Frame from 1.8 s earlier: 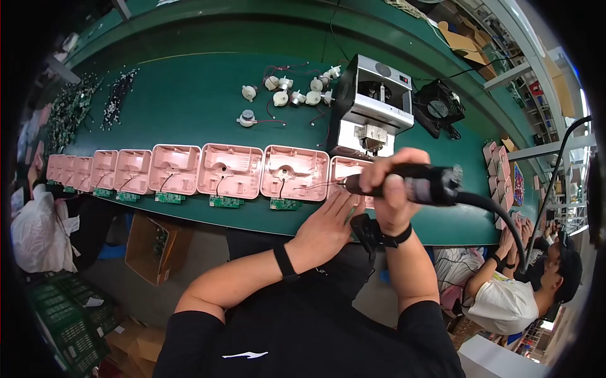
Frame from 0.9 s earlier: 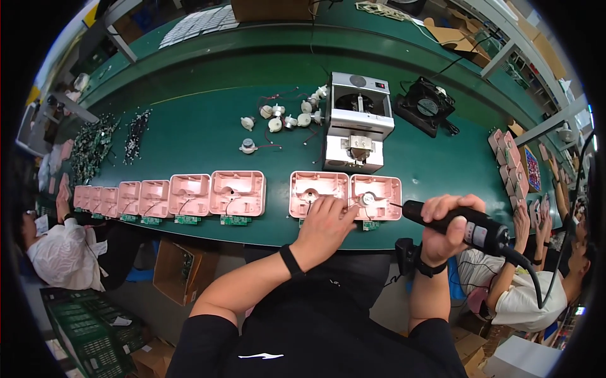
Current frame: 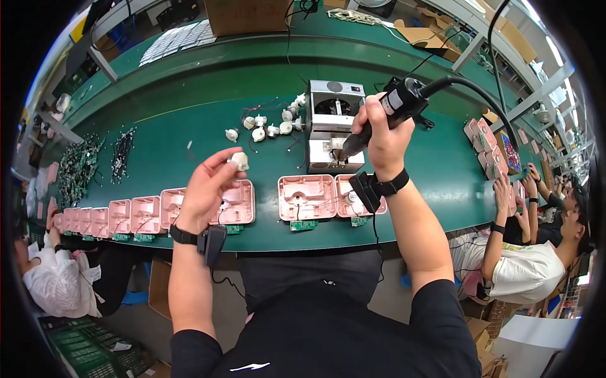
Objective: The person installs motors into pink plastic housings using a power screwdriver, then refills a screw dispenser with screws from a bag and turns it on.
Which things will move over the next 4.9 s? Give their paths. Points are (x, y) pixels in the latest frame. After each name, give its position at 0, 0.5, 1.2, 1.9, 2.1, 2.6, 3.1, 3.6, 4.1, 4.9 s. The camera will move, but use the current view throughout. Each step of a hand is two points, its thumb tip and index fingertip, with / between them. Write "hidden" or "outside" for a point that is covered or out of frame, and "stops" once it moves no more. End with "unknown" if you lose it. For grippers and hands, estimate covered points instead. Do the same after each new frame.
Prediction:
black electric screwdriver: (386, 113) (413, 177) (426, 216) (361, 178) (349, 174) (331, 169) (398, 155) (380, 119) (320, 176) (311, 171)
small white motor with wires: (240, 162) (279, 205) (304, 197) (299, 198) stops
left hand: (236, 164)/(241, 155) (268, 203)/(278, 192) (297, 209)/(308, 190) (296, 205)/(301, 189) (297, 206)/(302, 188) (297, 205)/(302, 186) (302, 230)/(296, 209) (304, 229)/(297, 211) (308, 230)/(298, 210) (310, 233)/(301, 212)
right hand: (373, 99)/(371, 101) (415, 164)/(407, 152) (428, 223)/(416, 193) (334, 181)/(344, 158) (319, 174)/(331, 156) (304, 173)/(314, 158) (388, 143)/(389, 127) (369, 101)/(368, 99) (289, 184)/(300, 159) (290, 173)/(298, 153)

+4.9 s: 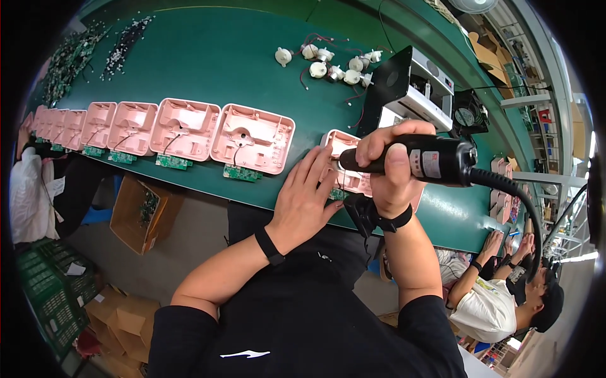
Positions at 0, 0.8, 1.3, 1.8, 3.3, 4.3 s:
black electric screwdriver: (412, 159) (413, 150) (405, 159) (465, 198) (420, 229) (450, 254)
pink plastic housing: (415, 194) (415, 194) (415, 194) (415, 194) (407, 197) (461, 196)
pink plastic housing: (347, 164) (347, 164) (347, 164) (347, 164) (417, 188) (474, 200)
small white motor with wires: (339, 164) (339, 164) (339, 164) (339, 164) (392, 180) (470, 199)
left hand: (336, 205)/(337, 180) (333, 201)/(336, 185) (330, 194)/(336, 182) (331, 197)/(339, 178) (375, 209)/(384, 182) (450, 216)/(448, 193)
right hand: (390, 149)/(397, 126) (397, 135)/(404, 111) (420, 140)/(395, 124) (485, 189)/(476, 163) (416, 213)/(414, 209) (461, 239)/(456, 236)

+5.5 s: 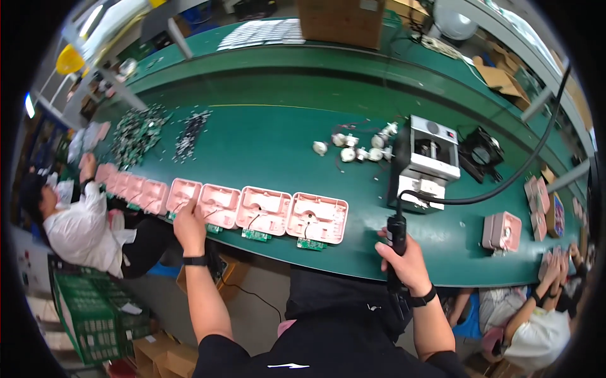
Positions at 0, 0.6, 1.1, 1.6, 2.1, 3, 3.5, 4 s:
black electric screwdriver: (396, 253) (445, 270) (449, 267) (484, 257) (515, 261) (496, 201) (514, 258) (491, 247)
pink plastic housing: (317, 218) (418, 238) stops
pink plastic housing: (263, 211) (372, 228) stops
pink plastic housing: (219, 205) (317, 218) stops
pink plastic housing: (184, 197) (267, 202) (274, 205) (283, 210) stops
small white motor with wires: (320, 147) (320, 147) (320, 147) (320, 148) (323, 161) (396, 248) (416, 239) (416, 236)
left hand: (199, 207)/(196, 201) (283, 214)/(278, 210) (291, 217)/(283, 212) (321, 156)/(312, 142) (324, 156)/(329, 159) (400, 255)/(405, 245) (410, 243)/(422, 233) (408, 241)/(419, 229)
right hand: (381, 247)/(385, 234) (433, 259)/(439, 252) (438, 255)/(444, 248) (471, 253)/(473, 238) (516, 251)/(511, 240) (493, 178)/(486, 178) (523, 252)/(515, 235) (485, 241)/(487, 225)

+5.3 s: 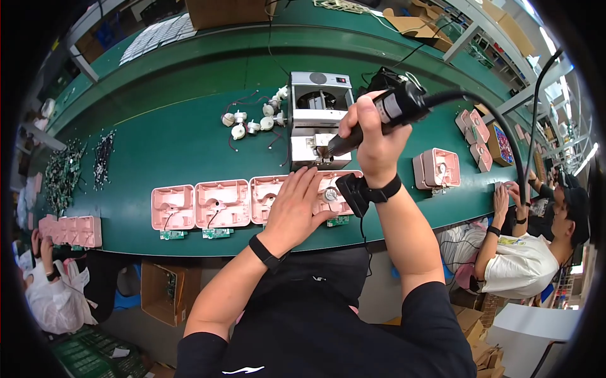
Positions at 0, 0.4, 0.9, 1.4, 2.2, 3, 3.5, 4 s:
black electric screwdriver: (379, 118) (389, 169) (367, 177) (364, 172) (414, 178) (423, 205) (407, 209) hidden
small white motor with wires: (238, 131) (238, 131) (238, 131) (238, 131) (238, 131) (222, 151) (252, 187) (258, 198)
left hand: (330, 213)/(323, 175) (324, 228)/(322, 182) (324, 222)/(321, 184) (324, 218)/(319, 184) (240, 144)/(236, 126) (227, 143)/(219, 155) (243, 179)/(262, 169) (263, 206)/(263, 190)
right hand: (366, 99)/(368, 96) (376, 156)/(374, 142) (343, 174)/(350, 158) (347, 167)/(354, 151) (410, 167)/(403, 147) (420, 212)/(413, 174) (400, 223)/(388, 182) unknown

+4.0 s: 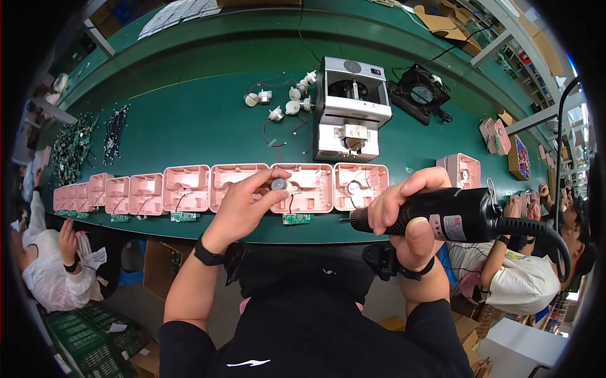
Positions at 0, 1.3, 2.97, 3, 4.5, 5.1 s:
black electric screwdriver: hidden (343, 175) (344, 175) (342, 174) (468, 269) (412, 234)
pink plastic housing: (361, 187) (361, 187) (361, 187) (361, 187) (361, 187) (395, 195)
pink plastic housing: (303, 188) (303, 188) (303, 188) (303, 188) (402, 192) (409, 188)
small white motor with wires: (279, 185) (287, 189) hidden hidden (391, 192) (401, 187)
left hand: (283, 194)/(284, 177) (297, 198)/(293, 177) (288, 214)/(292, 165) (290, 213)/(295, 165) (360, 210)/(373, 164) (374, 204)/(358, 183)

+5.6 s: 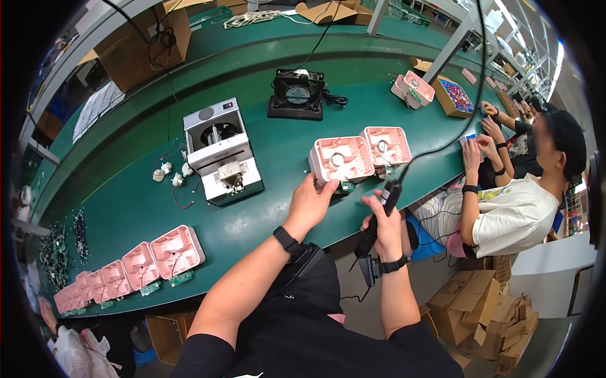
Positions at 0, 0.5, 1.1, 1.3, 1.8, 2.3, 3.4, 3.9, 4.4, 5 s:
black electric screwdriver: (378, 219) (388, 240) (340, 219) (309, 199) (235, 130) (260, 174) (315, 217) (318, 216) (308, 214) (315, 218)
pink plastic housing: (333, 166) (351, 161) (338, 159) stops
pink plastic housing: (343, 159) (367, 153) (358, 150) stops
pink plastic housing: (177, 251) (177, 251) (181, 249) (207, 237) (238, 223) stops
pink plastic housing: (141, 266) (141, 266) (142, 264) (162, 258) (180, 241) stops
small white motor with wires: (337, 160) (366, 153) (357, 152) stops
small white motor with wires: (178, 180) (178, 180) (178, 180) (178, 180) (178, 180) (182, 178) (216, 242) (230, 231) (223, 227) (230, 229)
left hand: (336, 182)/(319, 174) (349, 187)/(333, 166) (170, 265)/(160, 262) (190, 254)/(183, 256) (194, 227)/(185, 225) (186, 187)/(182, 170) (215, 241)/(223, 232) (238, 242)/(231, 229) (223, 235)/(215, 223) (236, 238)/(230, 226)
right hand: (372, 199)/(373, 194) (388, 218)/(386, 210) (323, 213)/(325, 202) (287, 188)/(289, 174) (213, 120)/(220, 119) (259, 157)/(254, 140) (311, 222)/(305, 185) (307, 222)/(303, 190) (293, 225)/(293, 189) (300, 225)/(299, 193)

